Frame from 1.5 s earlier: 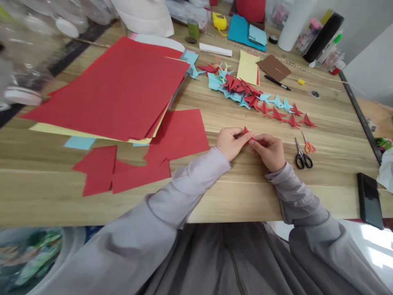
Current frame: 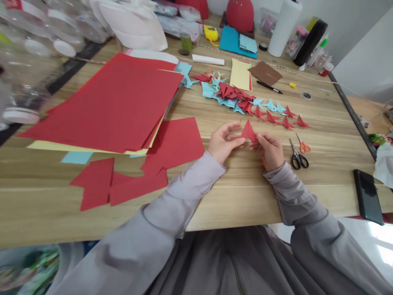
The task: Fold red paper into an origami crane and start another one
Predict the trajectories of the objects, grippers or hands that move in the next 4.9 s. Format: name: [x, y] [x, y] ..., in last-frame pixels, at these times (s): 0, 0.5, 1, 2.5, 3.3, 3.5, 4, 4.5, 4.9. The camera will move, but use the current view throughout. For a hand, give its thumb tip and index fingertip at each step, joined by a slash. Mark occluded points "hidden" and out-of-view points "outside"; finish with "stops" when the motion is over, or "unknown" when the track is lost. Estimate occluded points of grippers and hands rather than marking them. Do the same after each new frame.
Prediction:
red folded origami paper: [248, 132] [246, 134] [245, 131] [246, 139] [247, 140] [245, 140] [245, 142] [243, 134] [244, 135]
left hand: [247, 140]/[241, 125] [251, 145]/[247, 137] [249, 139]/[244, 123] [248, 141]/[242, 127] [245, 136]/[243, 128] [245, 136]/[240, 126] [248, 142]/[244, 131] [248, 138]/[239, 126] [246, 136]/[238, 130]
right hand: [256, 133]/[253, 136] [255, 135]/[251, 136] [251, 138]/[250, 134] [248, 139]/[250, 145] [247, 141]/[250, 145] [244, 145]/[251, 149] [248, 140]/[250, 145] [242, 145]/[245, 152] [246, 150]/[248, 156]

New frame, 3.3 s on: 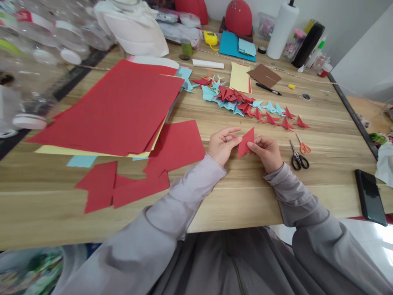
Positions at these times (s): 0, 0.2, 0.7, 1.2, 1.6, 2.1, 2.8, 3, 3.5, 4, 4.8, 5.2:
red folded origami paper: [246, 142] [245, 142] [244, 144] [243, 135] [243, 136] [246, 136] [240, 132] [236, 128] stops
black-handled scissors: [297, 157] [297, 157] [297, 157] [297, 157] [297, 157] [297, 156] [261, 149] [255, 153] [250, 158] stops
left hand: [245, 138]/[242, 130] [245, 137]/[240, 128] [248, 143]/[244, 133] [248, 139]/[239, 127] [245, 138]/[238, 132] [250, 139]/[242, 134] [243, 133]/[236, 130] [238, 129]/[231, 128] [238, 128]/[231, 127] [239, 130]/[233, 129] stops
right hand: [246, 143]/[250, 146] [243, 146]/[251, 150] [247, 141]/[249, 146] [242, 147]/[245, 153] [246, 151]/[248, 157] [300, 164]/[302, 162] [262, 158]/[257, 146] [259, 159]/[254, 153] [256, 164]/[248, 161] [252, 163]/[248, 161] stops

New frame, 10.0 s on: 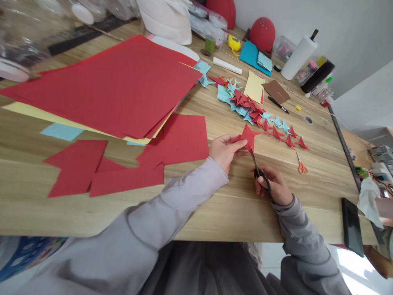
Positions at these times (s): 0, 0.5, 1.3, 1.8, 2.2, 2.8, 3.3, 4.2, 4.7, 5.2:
red folded origami paper: [248, 136] [248, 136] [247, 138] [247, 138] [247, 138] [244, 135] [251, 143] [252, 149] stops
black-handled scissors: [258, 170] [258, 170] [257, 170] [258, 171] [258, 171] [262, 170] [292, 167] [293, 170] stops
left hand: [250, 140]/[244, 139] [248, 141]/[245, 139] [242, 140]/[243, 140] [243, 140]/[243, 140] [243, 140]/[243, 140] [241, 136]/[239, 136] [250, 146]/[248, 140] [256, 154]/[252, 162] [255, 157]/[246, 153] [252, 151]/[244, 143]
right hand: [257, 177]/[250, 172] [255, 177]/[249, 171] [255, 177]/[248, 170] [255, 177]/[248, 171] [254, 177]/[249, 172] [256, 176]/[255, 167] [295, 173]/[297, 170] [253, 150]/[256, 137] [252, 152]/[256, 140] [256, 150]/[263, 137]

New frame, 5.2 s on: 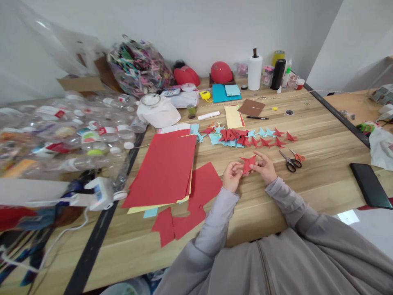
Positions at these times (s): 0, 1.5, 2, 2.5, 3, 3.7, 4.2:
left hand: [246, 170]/[241, 165] [248, 172]/[245, 172] [249, 174]/[246, 174] [247, 171]/[244, 172] stops
right hand: [250, 166]/[253, 152] [248, 171]/[247, 170] stops

